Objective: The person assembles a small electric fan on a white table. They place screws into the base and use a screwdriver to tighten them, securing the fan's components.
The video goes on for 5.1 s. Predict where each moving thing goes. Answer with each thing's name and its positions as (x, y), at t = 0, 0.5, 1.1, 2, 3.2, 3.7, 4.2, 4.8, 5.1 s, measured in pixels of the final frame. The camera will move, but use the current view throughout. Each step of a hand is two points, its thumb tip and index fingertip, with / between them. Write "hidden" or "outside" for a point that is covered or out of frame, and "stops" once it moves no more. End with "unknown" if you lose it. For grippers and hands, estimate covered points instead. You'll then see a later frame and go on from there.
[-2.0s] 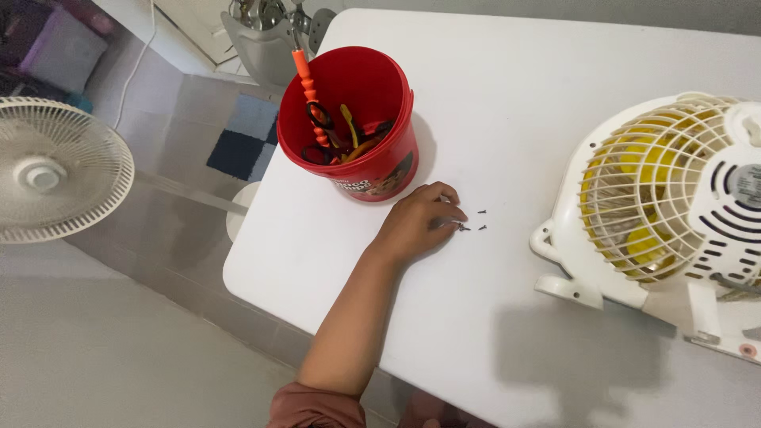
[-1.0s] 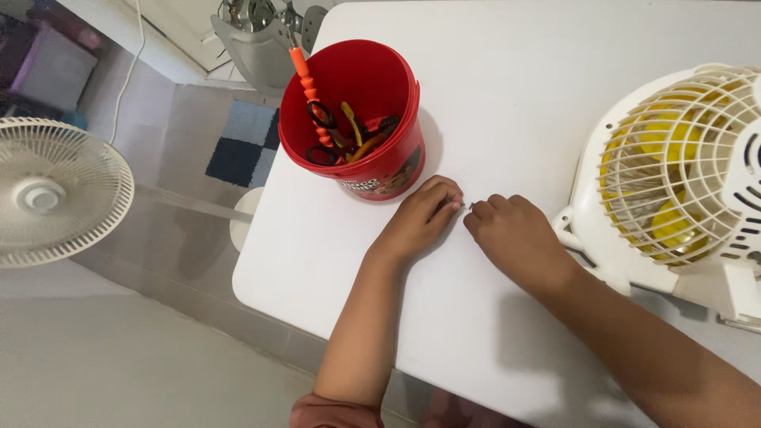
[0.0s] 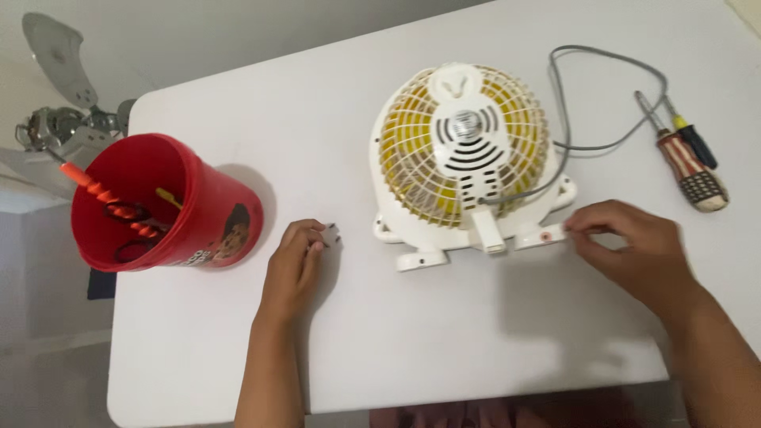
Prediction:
small dark screw: hidden (489, 308) (475, 292) hidden hidden hidden hidden (406, 260) (408, 262)
left hand: (319, 244)/(321, 244) (458, 313)/(454, 308) (450, 298)/(447, 293) (428, 294)/(424, 292) (497, 350)/(487, 343) (421, 280)/(415, 252) (407, 275)/(408, 249) stops
right hand: (571, 240)/(571, 229) (560, 239)/(560, 227) (553, 239)/(552, 222) (482, 322)/(473, 306) (504, 350)/(508, 340) (430, 279)/(430, 270) (430, 266)/(427, 258) stops

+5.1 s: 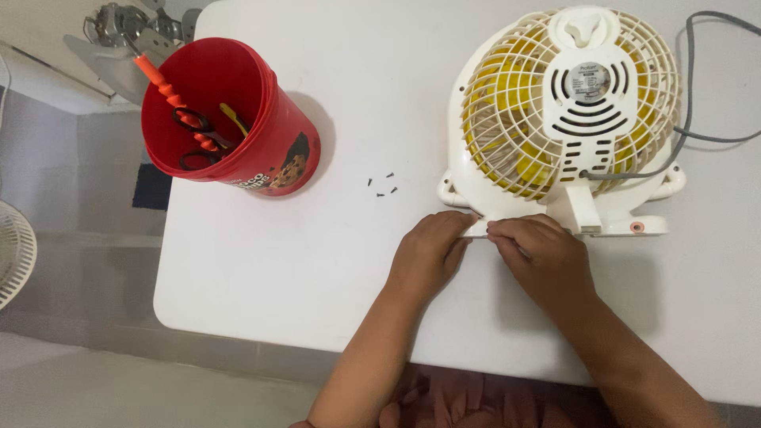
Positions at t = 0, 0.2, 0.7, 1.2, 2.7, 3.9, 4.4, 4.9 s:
black and yellow screwdriver: outside outside outside outside (705, 219) (728, 215) (741, 214) (740, 216)
small dark screw: (487, 228) (494, 230) (528, 223) stops
left hand: (467, 241)/(473, 217) (469, 240)/(475, 216) (494, 233)/(492, 209) (487, 233)/(478, 208) (596, 294)/(602, 257) stops
right hand: (494, 238)/(494, 229) (499, 246)/(499, 234) outside outside (641, 241)/(662, 203) (659, 239)/(696, 227) (679, 225)/(711, 218) (672, 232)/(711, 218)

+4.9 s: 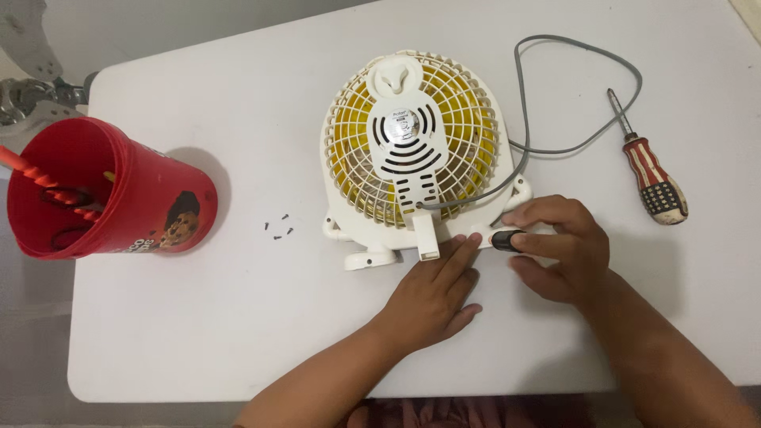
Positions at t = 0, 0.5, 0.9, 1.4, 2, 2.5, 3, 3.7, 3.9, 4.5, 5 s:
right hand: (505, 250)/(519, 237) (492, 254)/(516, 241) (505, 241)/(516, 238) (513, 237)/(517, 232) (515, 239)/(517, 234) (496, 258)/(520, 237) (503, 257)/(520, 237) (493, 253)/(524, 232) (514, 244)/(537, 230) (504, 254)/(529, 236) (502, 253)/(524, 238)

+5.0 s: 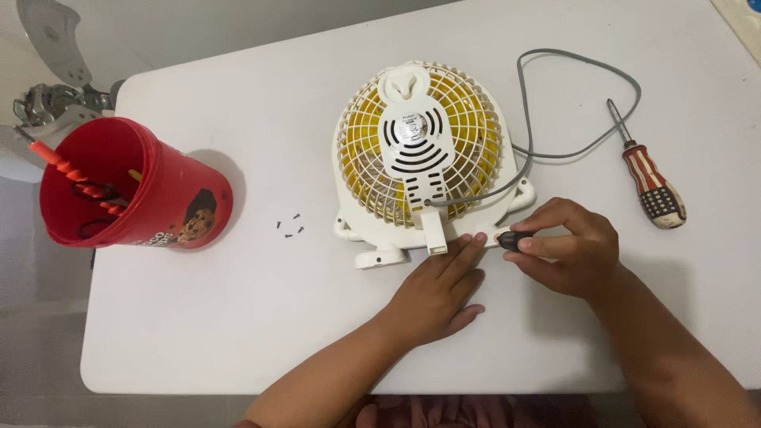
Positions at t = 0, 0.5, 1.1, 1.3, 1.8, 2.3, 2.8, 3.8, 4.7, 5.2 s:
right hand: (503, 255)/(524, 240) (506, 248)/(522, 236) (516, 245)/(523, 233) (511, 249)/(518, 234) (512, 250)/(522, 235) (503, 253)/(524, 229) (506, 253)/(526, 236) (504, 251)/(531, 234) (502, 253)/(528, 236) (489, 254)/(528, 235)

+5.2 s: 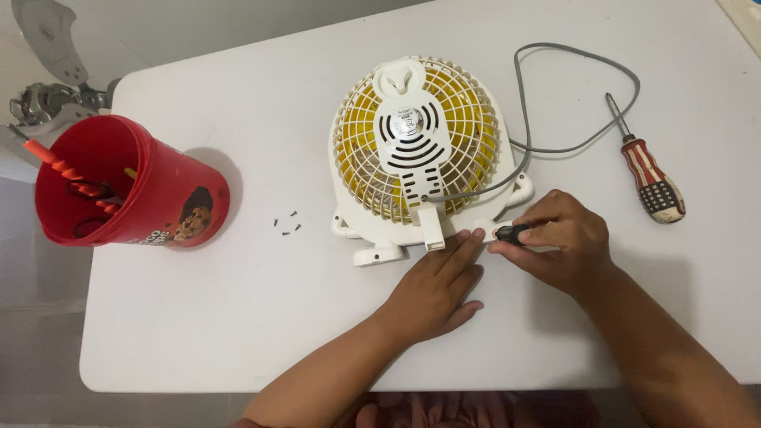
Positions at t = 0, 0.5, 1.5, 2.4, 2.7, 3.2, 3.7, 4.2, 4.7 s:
left hand: (476, 309)/(476, 275) (475, 309)/(477, 275) (475, 309)/(476, 274) (476, 310)/(477, 275) (478, 312)/(479, 275) (515, 287)/(493, 217) (511, 250)/(506, 221) (509, 247)/(510, 221) (522, 258)/(505, 211)
right hand: (489, 251)/(528, 231) (513, 243)/(528, 231) (497, 246)/(533, 226) (507, 244)/(530, 230) (496, 248)/(530, 228) (514, 248)/(529, 235) (497, 251)/(534, 231) (526, 241)/(517, 226) (508, 248)/(528, 228)

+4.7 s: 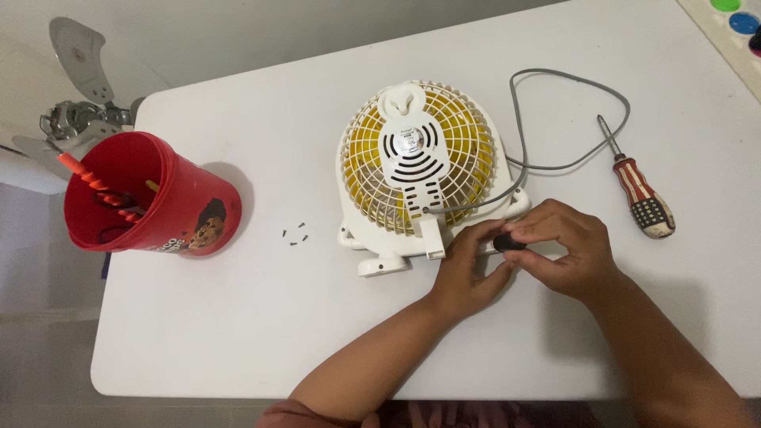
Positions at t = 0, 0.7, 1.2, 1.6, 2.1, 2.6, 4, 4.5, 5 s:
left hand: (516, 265)/(500, 221) (508, 253)/(508, 229) (513, 266)/(506, 226) (515, 267)/(503, 226) (508, 254)/(508, 229) (497, 247)/(506, 224) (508, 251)/(508, 224) (507, 245)/(510, 226) (509, 259)/(503, 218)
right hand: (503, 255)/(520, 236) (498, 256)/(519, 233) (502, 257)/(506, 229) (492, 251)/(517, 227) (487, 247)/(517, 227) (518, 251)/(507, 224) (505, 256)/(513, 224) (496, 250)/(514, 216) (505, 248)/(501, 221)

